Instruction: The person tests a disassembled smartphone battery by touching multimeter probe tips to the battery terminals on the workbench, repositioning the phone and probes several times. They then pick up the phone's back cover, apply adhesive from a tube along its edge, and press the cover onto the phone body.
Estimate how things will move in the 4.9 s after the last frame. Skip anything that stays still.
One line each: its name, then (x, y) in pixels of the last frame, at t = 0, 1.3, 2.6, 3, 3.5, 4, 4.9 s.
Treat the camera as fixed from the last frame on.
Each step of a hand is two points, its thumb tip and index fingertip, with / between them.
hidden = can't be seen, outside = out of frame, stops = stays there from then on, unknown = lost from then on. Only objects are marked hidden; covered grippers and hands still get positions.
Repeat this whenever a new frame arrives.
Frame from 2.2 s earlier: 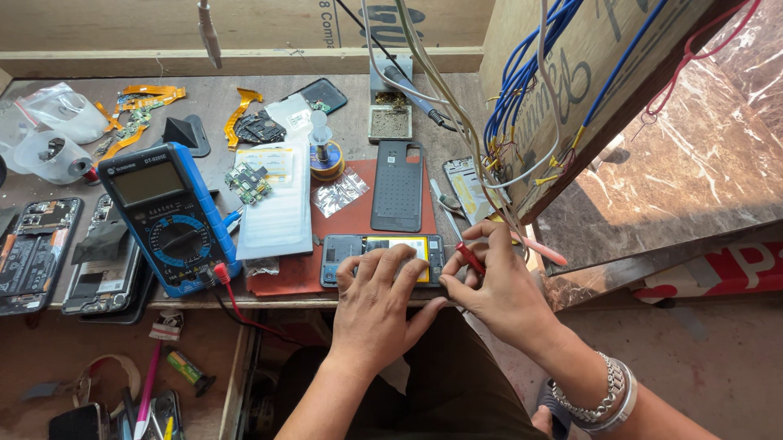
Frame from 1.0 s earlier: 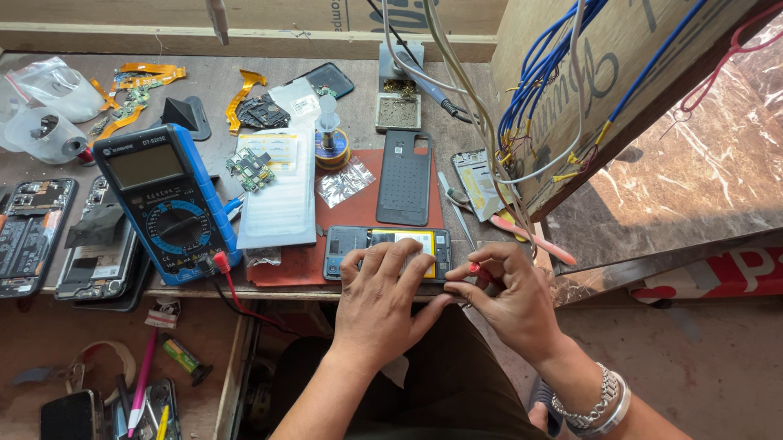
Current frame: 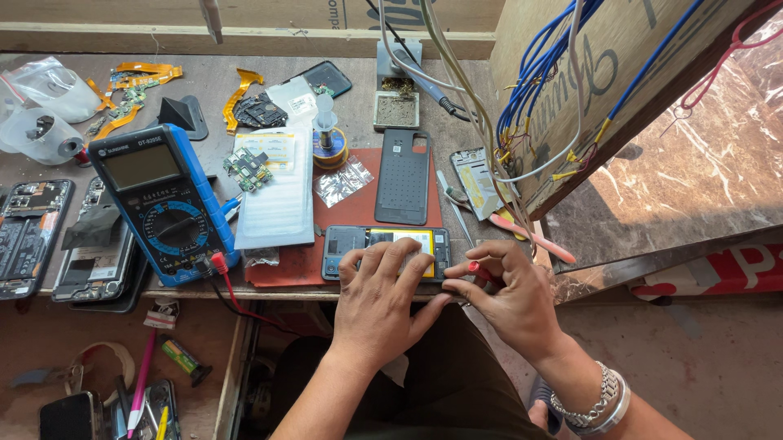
red precision screwdriver: (482, 273) (491, 268) (485, 263) (501, 242) (494, 245) (492, 248) (480, 252)
left hand: (444, 301)/(427, 255) (435, 302)/(439, 293) (433, 305)/(440, 293) (431, 304)/(444, 288) stops
right hand: (453, 283)/(473, 255) (462, 280)/(495, 252) (461, 281)/(477, 253) (505, 240)/(527, 203) (492, 248)/(513, 214) (490, 251)/(513, 216) (477, 259)/(494, 223)

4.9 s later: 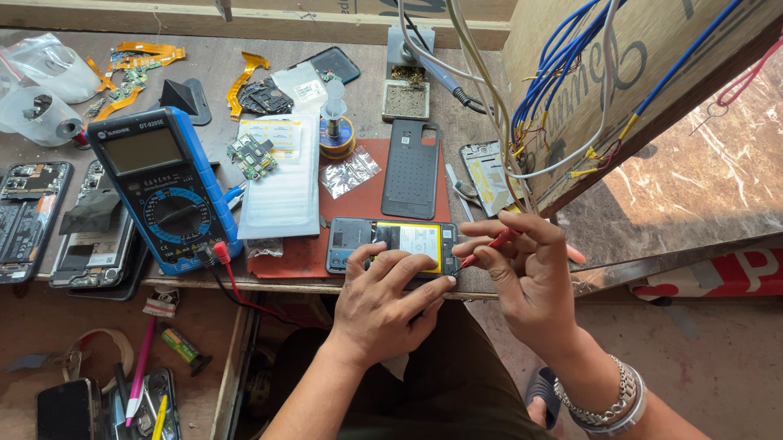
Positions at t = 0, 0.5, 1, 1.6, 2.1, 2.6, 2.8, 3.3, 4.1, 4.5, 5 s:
red precision screwdriver: (488, 248) (475, 259) (475, 253) (473, 257) (475, 259) (468, 263) (487, 244) (506, 228) (506, 230) (529, 234) (529, 237)
black phone back cover: (411, 169) (411, 169) (411, 169) (411, 169) (411, 169) (411, 169) (411, 169) (414, 160) (401, 129) (400, 138) (354, 184)
left hand: (436, 298)/(449, 283) (436, 300)/(449, 283) (436, 300)/(449, 283) (436, 298)/(449, 282) (435, 297)/(443, 279) (435, 297)/(443, 278) (441, 301)/(445, 277) (427, 200)/(390, 161) (368, 176)/(392, 137) (363, 167)/(372, 151) (345, 227)/(339, 207)
right hand: (485, 255)/(504, 219) (475, 257)/(485, 235) (481, 255)/(492, 231) (478, 254)/(489, 234) (489, 252)/(506, 238) (476, 258)/(487, 243) (484, 256)/(515, 215) (503, 232)/(542, 196) (502, 236)/(540, 198) (529, 239)/(573, 204) (532, 239)/(575, 199)

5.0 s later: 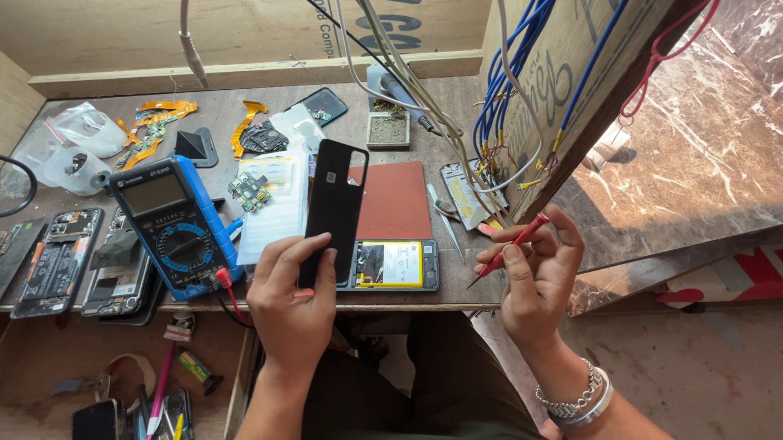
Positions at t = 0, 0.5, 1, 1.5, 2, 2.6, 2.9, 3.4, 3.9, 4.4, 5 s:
red precision screwdriver: (509, 248) (508, 249) (508, 249) (498, 241) (472, 229) (450, 213) (435, 210) (427, 209) (423, 212) (428, 205) (433, 205)
black phone back cover: (333, 210) (383, 178) (383, 185) (373, 197) stops
left hand: (330, 250)/(323, 232) (361, 192)/(366, 171) (396, 207)/(394, 194) (404, 247)/(401, 237) (410, 278)/(401, 271) stops
right hand: (512, 249)/(548, 208) (509, 249)/(541, 213) (510, 250)/(543, 212) (497, 246)/(535, 209) (469, 238)/(491, 202) (448, 221)/(460, 186) (433, 222)/(430, 185) (417, 223)/(416, 184) (415, 216)/(412, 186) (428, 213)/(420, 174) (430, 217)/(425, 174)

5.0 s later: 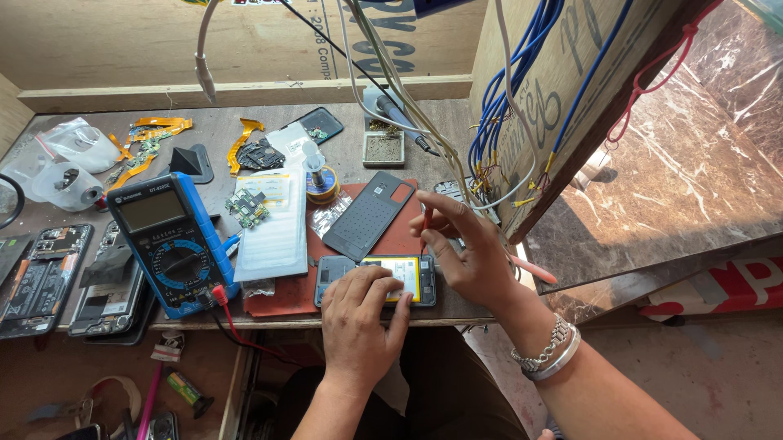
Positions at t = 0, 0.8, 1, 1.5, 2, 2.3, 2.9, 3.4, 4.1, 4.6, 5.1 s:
red precision screwdriver: (427, 224) (428, 225) (436, 224) (431, 224) (444, 228) (456, 246) (453, 257) (471, 247) (466, 247) stops
left hand: (406, 296)/(396, 287) (405, 297)/(396, 286) (405, 297)/(396, 286) (405, 296)/(396, 286) (405, 297)/(395, 286) (406, 297)/(396, 286) (406, 297)/(396, 287) (406, 297)/(397, 288) (412, 308)/(420, 288) (419, 310)/(422, 286) (429, 319)/(426, 291)
right hand: (424, 236)/(419, 194) (430, 240)/(428, 195) (422, 238)/(439, 190) (430, 241)/(432, 193) (438, 247)/(456, 193) (448, 267)/(474, 211) (445, 278)/(464, 227) (452, 268)/(498, 213) (448, 271)/(489, 214) stops

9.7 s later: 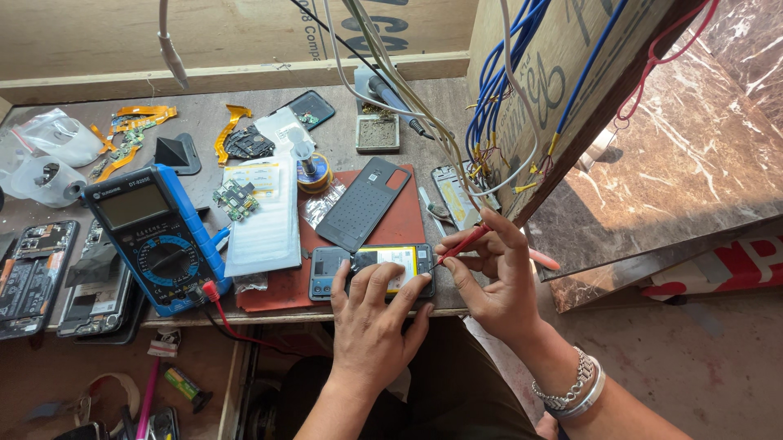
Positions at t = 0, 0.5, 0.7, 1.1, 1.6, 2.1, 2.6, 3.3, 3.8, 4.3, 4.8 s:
red precision screwdriver: (462, 244) (461, 246) (443, 257) (437, 249) (441, 253) (437, 257) (451, 220) (443, 234) stops
black phone back cover: (363, 204) (363, 204) (363, 204) (363, 204) (363, 204) (363, 204) (363, 204) (367, 196) (390, 223) (409, 299) (425, 315)
left hand: (427, 308)/(424, 276) (426, 308)/(424, 277) (426, 309)/(420, 278) (426, 307)/(418, 277) (428, 307)/(420, 275) (427, 306)/(419, 276) (428, 304)/(418, 269) (375, 227)/(357, 191) (400, 266)/(375, 246) (389, 325)/(371, 292) (399, 341)/(393, 310)
right hand: (450, 264)/(484, 211) (448, 268)/(478, 215) (434, 273)/(448, 232) (428, 256)/(438, 227) (431, 240)/(444, 218) (437, 242)/(445, 227) (445, 245)/(469, 184) (446, 266)/(445, 244) (451, 268)/(446, 238) (443, 279)/(434, 275) (458, 241)/(445, 237)

